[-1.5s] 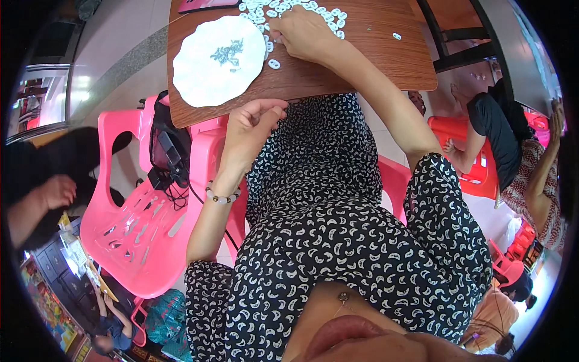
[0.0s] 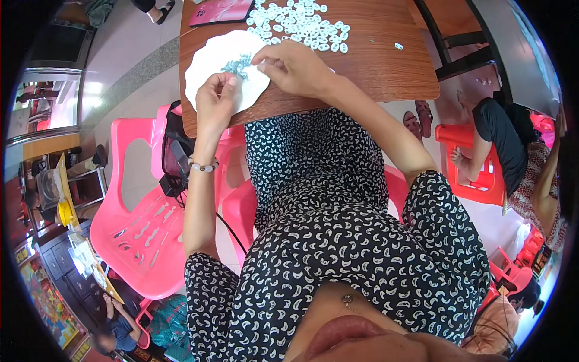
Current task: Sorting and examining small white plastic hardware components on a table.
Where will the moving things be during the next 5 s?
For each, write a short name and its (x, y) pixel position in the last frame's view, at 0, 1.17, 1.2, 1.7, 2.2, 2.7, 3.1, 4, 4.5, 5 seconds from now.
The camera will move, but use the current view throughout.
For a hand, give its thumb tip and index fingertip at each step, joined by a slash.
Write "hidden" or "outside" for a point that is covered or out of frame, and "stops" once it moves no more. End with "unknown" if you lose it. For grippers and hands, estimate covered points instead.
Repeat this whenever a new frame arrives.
left hand: (235, 79)/(236, 80) (225, 65)/(238, 75) (225, 65)/(237, 76) (229, 72)/(235, 79) (272, 98)/(280, 102) (297, 102)/(304, 109) (309, 107)/(311, 111) (311, 110)/(312, 115) stops
right hand: (264, 67)/(259, 62) (245, 74)/(246, 70) (245, 74)/(247, 70) (247, 74)/(246, 69) (289, 103)/(286, 93) (314, 102)/(314, 99) (327, 107)/(326, 110) (327, 107)/(329, 114) stops

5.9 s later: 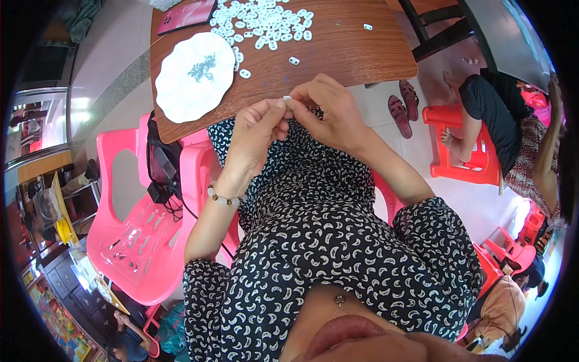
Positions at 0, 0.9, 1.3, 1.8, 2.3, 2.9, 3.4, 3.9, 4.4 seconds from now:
left hand: (281, 102)/(291, 108) (275, 101)/(281, 102) (280, 102)/(285, 105) (282, 107)/(283, 110) (283, 108)/(285, 110) (274, 98)/(285, 103) stops

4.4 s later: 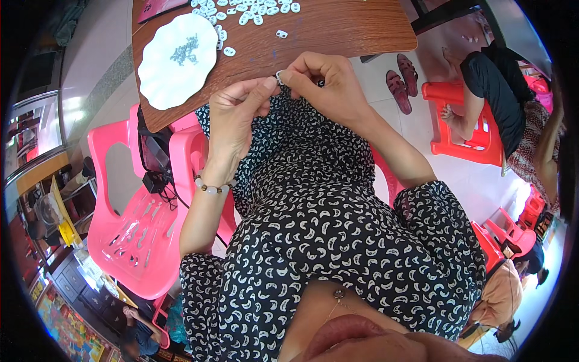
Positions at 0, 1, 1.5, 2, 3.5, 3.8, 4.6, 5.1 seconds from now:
white oval plastic shell: (229, 52) (228, 50) (235, 49) (251, 52) (271, 73) stops
small white plastic insert: (280, 77) (300, 56) (300, 51) (297, 53) (289, 69) stops
tiny metal spring: (278, 70) (290, 57) (291, 51) (289, 54) (281, 71) stops
left hand: (269, 83)/(273, 82) (235, 55)/(234, 49) (240, 60)/(233, 52) (246, 57)/(241, 54) (261, 72)/(271, 65) stops
right hand: (285, 76)/(291, 81) (304, 57)/(304, 64) (308, 51)/(304, 55) (305, 54)/(302, 57) (293, 71)/(299, 75) stops

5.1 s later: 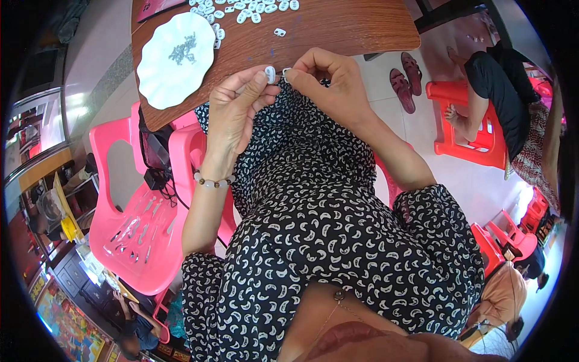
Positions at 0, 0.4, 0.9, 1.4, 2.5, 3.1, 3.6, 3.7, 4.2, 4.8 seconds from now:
white oval plastic shell: (270, 74) (271, 74) (275, 83) (280, 93) (283, 94) (285, 102) (288, 103) (287, 98) (279, 76) (288, 41)
left hand: (261, 76)/(269, 69) (263, 77)/(269, 70) (262, 80)/(271, 71) (259, 87)/(273, 81) (268, 92)/(280, 92) (267, 100)/(277, 103) (272, 107)/(282, 108) (269, 102)/(281, 106) (261, 76)/(278, 81) (261, 56)/(274, 58)
right hand: (292, 76)/(298, 79) (291, 76)/(297, 79) (282, 83)/(286, 78) (285, 102)/(269, 75) (283, 109)/(262, 83) (282, 116)/(262, 95) (281, 119)/(265, 102) (280, 111)/(264, 96) (290, 84)/(262, 65) (291, 41)/(279, 35)

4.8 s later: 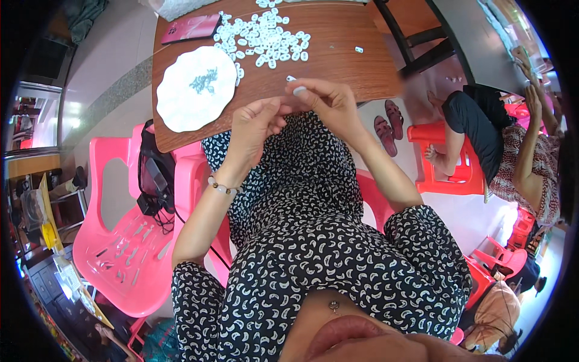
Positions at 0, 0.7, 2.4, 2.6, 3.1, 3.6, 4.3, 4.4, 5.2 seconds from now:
small white plastic insert: hidden hidden hidden (275, 111) (272, 109) (289, 105) (291, 112) (290, 112) hidden
left hand: (275, 100)/(285, 104) (272, 99)/(280, 103) (270, 114)/(282, 114) (267, 119)/(276, 115) (266, 116)/(274, 115) (187, 94)/(187, 92) (192, 94)/(195, 89) (191, 98)/(193, 95) (189, 103)/(188, 102)
right hand: (303, 91)/(292, 84) outside (283, 111)/(274, 110) (280, 116)/(269, 112) (278, 113)/(273, 109) (292, 101)/(289, 103) (295, 114)/(290, 112) (294, 114)/(289, 112) (290, 117)/(287, 119)

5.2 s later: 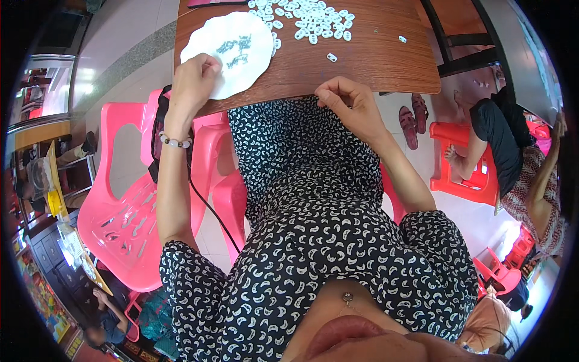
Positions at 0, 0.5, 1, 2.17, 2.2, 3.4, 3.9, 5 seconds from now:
left hand: (214, 69)/(213, 68) (218, 69)/(213, 69) (299, 104)/(300, 115) (292, 95)/(297, 99) (292, 95)/(297, 99) (300, 98)/(302, 104) (302, 103)/(302, 105) (290, 93)/(299, 102)
right hand: (323, 94)/(318, 95) (319, 97)/(317, 99) (305, 110)/(302, 99) (315, 101)/(310, 91) (317, 99)/(312, 91) (315, 101)/(317, 106) (314, 103)/(317, 109) (319, 99)/(318, 104)

